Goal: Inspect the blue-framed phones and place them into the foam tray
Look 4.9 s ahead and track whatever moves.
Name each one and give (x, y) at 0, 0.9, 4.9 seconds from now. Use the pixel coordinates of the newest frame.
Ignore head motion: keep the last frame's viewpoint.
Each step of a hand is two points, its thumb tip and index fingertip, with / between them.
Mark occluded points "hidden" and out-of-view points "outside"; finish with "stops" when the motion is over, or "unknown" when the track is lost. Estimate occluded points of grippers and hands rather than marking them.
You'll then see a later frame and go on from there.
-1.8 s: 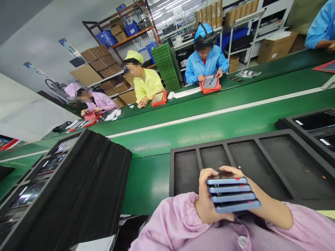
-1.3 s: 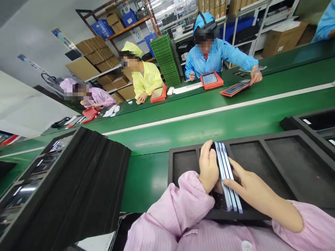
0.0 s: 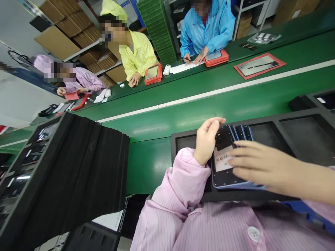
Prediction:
blue-framed phone: (250, 138) (268, 205) (264, 191)
blue-framed phone: (243, 138) (260, 196) (260, 184)
blue-framed phone: (235, 138) (257, 188) (258, 176)
blue-framed phone: (226, 158) (252, 176) (255, 168)
left hand: (218, 118)/(223, 122) (249, 190)/(242, 170) (265, 203)/(251, 163)
right hand: (245, 177)/(233, 178) (281, 227)/(263, 182) (300, 197)/(292, 199)

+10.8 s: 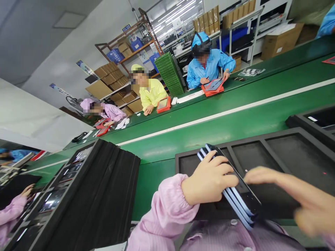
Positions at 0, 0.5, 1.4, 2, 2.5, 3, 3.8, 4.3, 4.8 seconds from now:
blue-framed phone: (226, 192) (219, 176) (215, 167) (215, 171) (219, 176) (226, 180) (234, 194) (224, 192) (219, 180)
blue-framed phone: (232, 190) (226, 179) (223, 175) (225, 178) (226, 179) (244, 187) hidden hidden hidden
blue-framed phone: (238, 185) (231, 179) (228, 173) (230, 178) (232, 179) (254, 190) hidden hidden hidden
left hand: (229, 182)/(234, 184) (212, 164)/(216, 145) (218, 163)/(215, 147) (220, 168)/(216, 146) (221, 167)/(214, 143) (226, 184)/(215, 164) (243, 228)/(243, 203) (211, 172)/(226, 169) (207, 170)/(215, 168)

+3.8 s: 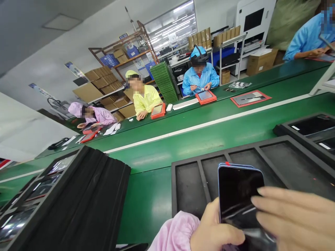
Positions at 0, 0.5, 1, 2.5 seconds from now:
blue-framed phone: (242, 206) (229, 203) (222, 190) (288, 167)
left hand: (252, 244)/(248, 215) (214, 181)/(227, 177) (208, 179)/(215, 177) (231, 198)/(227, 184)

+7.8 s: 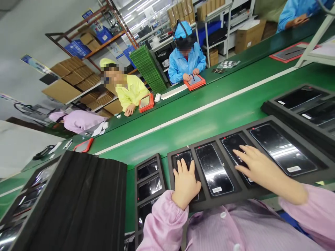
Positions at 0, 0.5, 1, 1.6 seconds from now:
blue-framed phone: (214, 169) (214, 169) (214, 168) (205, 172)
blue-framed phone: (185, 173) (174, 178) (182, 169) (182, 169)
left hand: (193, 182)/(192, 161) (170, 176)/(168, 160) (203, 170)/(204, 159) (207, 169)/(205, 159)
right hand: (235, 161)/(234, 150) (237, 161)/(229, 151) (255, 146)/(250, 143) (268, 145)/(274, 130)

